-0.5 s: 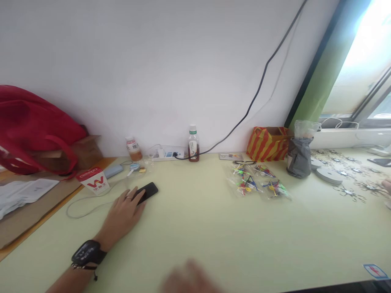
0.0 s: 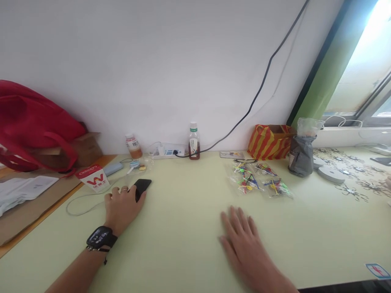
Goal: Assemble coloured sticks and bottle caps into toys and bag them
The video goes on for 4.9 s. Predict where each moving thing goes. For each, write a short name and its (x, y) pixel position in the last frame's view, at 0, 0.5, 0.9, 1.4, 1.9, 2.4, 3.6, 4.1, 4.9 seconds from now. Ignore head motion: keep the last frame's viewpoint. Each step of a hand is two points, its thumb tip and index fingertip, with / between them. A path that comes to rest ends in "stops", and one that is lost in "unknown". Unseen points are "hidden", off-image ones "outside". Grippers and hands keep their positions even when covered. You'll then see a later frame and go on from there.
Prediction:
black smartphone: (138, 191) (131, 197) stops
clear plastic toy bag: (247, 185) (247, 185) (250, 186) (208, 203) (211, 196) (229, 179) hidden hidden hidden
green bottle cap: hidden hidden hidden hidden hidden hidden (187, 184) (188, 185) (180, 187)
green plastic stick: hidden hidden hidden hidden hidden (194, 195) (183, 186) (188, 186) hidden
black plastic stick: hidden hidden hidden hidden (205, 193) (226, 214) stops
left hand: (145, 192)/(134, 193) (194, 202)/(196, 189) (198, 197)/(195, 184) (201, 206)/(202, 194) (205, 210)/(204, 191) (198, 193)/(203, 196) (192, 187)/(191, 183) (190, 189)/(190, 185) (181, 188)/(182, 182)
right hand: (218, 236)/(216, 212) (195, 278)/(188, 256) (226, 193)/(230, 189) (218, 191)/(218, 194) (221, 182)/(221, 184) (247, 172)/(244, 171) (214, 194)/(217, 199) (191, 186)/(191, 186) (199, 193)/(202, 190)

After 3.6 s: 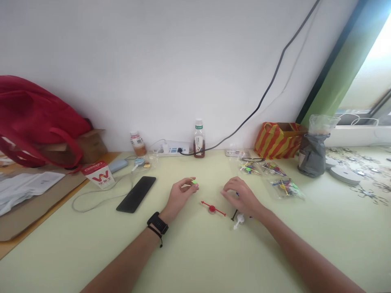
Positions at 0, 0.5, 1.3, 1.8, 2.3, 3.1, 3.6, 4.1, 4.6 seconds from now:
green bottle cap: (194, 181) (195, 182) (186, 185) hidden hidden hidden hidden hidden hidden
green plastic stick: (191, 183) (197, 184) hidden hidden (213, 185) stops
red bottle cap: (212, 209) (212, 209) (212, 209) (200, 187) (199, 193) (196, 183) stops
red plastic stick: (213, 208) (213, 208) (213, 208) (203, 189) (213, 193) (217, 194) stops
blue bottle cap: hidden hidden hidden hidden hidden (241, 188) (223, 189) (200, 190) (199, 189)
blue plastic stick: hidden hidden hidden hidden hidden (245, 190) (224, 190) (201, 190) (200, 191)
left hand: (199, 185)/(197, 181) (197, 186)/(197, 183) (187, 186)/(188, 179) (202, 191)/(204, 187) (200, 196)/(201, 199) (197, 194)/(200, 185) (206, 197)/(205, 189) (200, 191)/(204, 182) (200, 191)/(203, 187)
right hand: (222, 193)/(224, 198) (198, 184)/(197, 184) (206, 191)/(208, 189) (201, 185)/(202, 188) (209, 186)/(207, 181) (237, 183)/(237, 186) (200, 179)/(202, 185) (201, 187)/(200, 184) (201, 191)/(201, 188)

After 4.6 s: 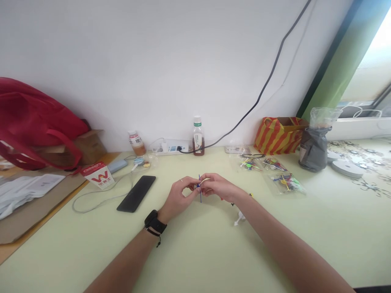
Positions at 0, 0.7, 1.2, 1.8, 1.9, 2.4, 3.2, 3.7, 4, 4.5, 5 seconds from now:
blue bottle cap: (199, 186) (189, 190) stops
blue plastic stick: (200, 189) (210, 180) stops
black bottle cap: (242, 199) (242, 199) (242, 196) (217, 181) (209, 182) (201, 191) (196, 187) stops
black plastic stick: (235, 210) (235, 210) (242, 196) (218, 181) (211, 181) (211, 183) (209, 186) stops
white bottle cap: (241, 215) (241, 215) (241, 215) (241, 215) (241, 215) (241, 215) (223, 198) (210, 197) (202, 197) (190, 197) (189, 195)
white plastic stick: (238, 220) (238, 220) (238, 220) (238, 220) (238, 220) (238, 220) (222, 197) (215, 189) (212, 186) (208, 182) (213, 180)
yellow plastic stick: (254, 209) (254, 209) (254, 209) (254, 209) (254, 209) (254, 209) (254, 209) (254, 209) (254, 209) (254, 209) (245, 201)
left hand: (200, 189)/(202, 185) (191, 191)/(192, 185) (191, 187)/(192, 179) (195, 186)/(197, 176) (201, 189)/(202, 179) (203, 195)/(204, 191) (197, 188)/(198, 181) (200, 189)/(201, 189) (197, 195)/(200, 194) (193, 199)/(193, 193) (190, 193)/(190, 190)
right hand: (201, 189)/(201, 185) (226, 185)/(224, 186) (244, 200)/(239, 196) (220, 182)/(217, 181) (213, 184)/(211, 182) (210, 184)/(206, 180) (228, 202)/(225, 201) (202, 186)/(200, 185) (199, 191)/(200, 190) (208, 186)/(204, 184) (219, 183)/(218, 184)

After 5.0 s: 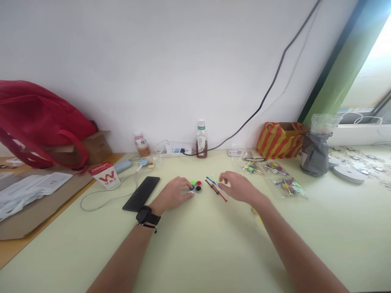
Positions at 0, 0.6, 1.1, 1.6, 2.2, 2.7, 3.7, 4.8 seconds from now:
red plastic stick: (220, 193) (220, 193) hidden hidden hidden hidden (213, 198) (203, 192)
yellow bottle cap: (254, 210) (241, 195) (205, 183) (206, 188) (202, 198) (199, 194) hidden hidden
yellow plastic stick: (249, 201) (242, 196) (206, 182) (208, 186) (209, 183) (206, 191) hidden (201, 198)
left hand: (193, 194)/(194, 190) (199, 194)/(202, 184) (204, 188)/(207, 181) (207, 192)/(207, 188) (204, 202)/(205, 200) (202, 197)/(206, 184) (216, 208)/(214, 205) (201, 191)/(199, 178)
right hand: (222, 185)/(221, 185) (244, 198)/(244, 203) (206, 187)/(204, 186) (205, 188)/(207, 189) (207, 189)/(205, 183) (217, 185)/(212, 183) (215, 188)/(208, 188) (206, 192)/(200, 189)

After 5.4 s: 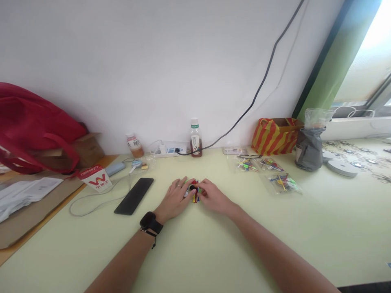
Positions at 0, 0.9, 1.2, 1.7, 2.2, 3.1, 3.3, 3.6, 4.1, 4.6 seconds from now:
clear plastic toy bag: (246, 164) (246, 164) (246, 164) (245, 170) (229, 177) (235, 150) (241, 150) hidden hidden hidden
black bottle cap: hidden hidden hidden hidden hidden (218, 181) (217, 180) (216, 178) (229, 185) hidden
black plastic stick: hidden hidden hidden hidden hidden (216, 180) (217, 178) (220, 180) (226, 185) hidden
left hand: (194, 192)/(195, 181) (191, 192)/(192, 181) (191, 190)/(192, 178) (202, 176)/(202, 168) (211, 172)/(210, 169) (216, 188)/(216, 177) (216, 190)/(215, 179) (214, 192)/(216, 180) (219, 196)/(215, 191) (219, 189)/(213, 188)
right hand: (200, 194)/(192, 190) (194, 195)/(189, 193) (224, 176)/(224, 168) (244, 165)/(247, 164) (237, 171)/(236, 171) (248, 139)/(246, 138) (248, 147)/(247, 145) (222, 170)/(219, 168) (234, 190)/(230, 186) (228, 192)/(226, 191)

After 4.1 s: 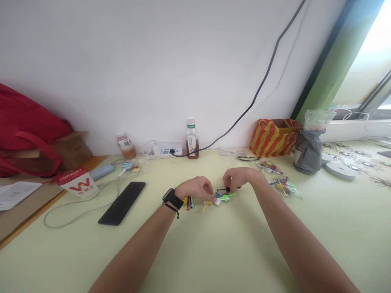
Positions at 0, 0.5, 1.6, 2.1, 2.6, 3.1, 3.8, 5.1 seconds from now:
yellow bottle cap: (209, 195) (209, 195) (203, 174) (199, 186) stops
yellow plastic stick: (206, 205) (209, 196) (207, 173) (213, 188) stops
black bottle cap: (228, 190) hidden hidden (235, 189) (223, 170) (207, 166) (205, 187) hidden
black plastic stick: (225, 190) hidden (232, 191) (233, 191) (221, 168) (210, 162) (224, 184) (224, 184)
red bottle cap: (242, 192) (242, 192) (242, 192) (242, 192) (242, 192) (242, 192) (243, 192) (206, 194)
left hand: (217, 203)/(212, 196) (217, 194)/(210, 193) (206, 184)/(202, 182) (198, 191)/(201, 187) (209, 179)/(207, 175) (213, 175)/(210, 173) (205, 193)/(207, 185) (208, 201)/(207, 195)
right hand: (233, 195)/(229, 190) (227, 198)/(224, 196) (207, 178)/(204, 178) (241, 194)/(236, 188) (226, 175)/(225, 173) (211, 170)/(212, 170) (247, 197)/(247, 190) (212, 179)/(212, 175)

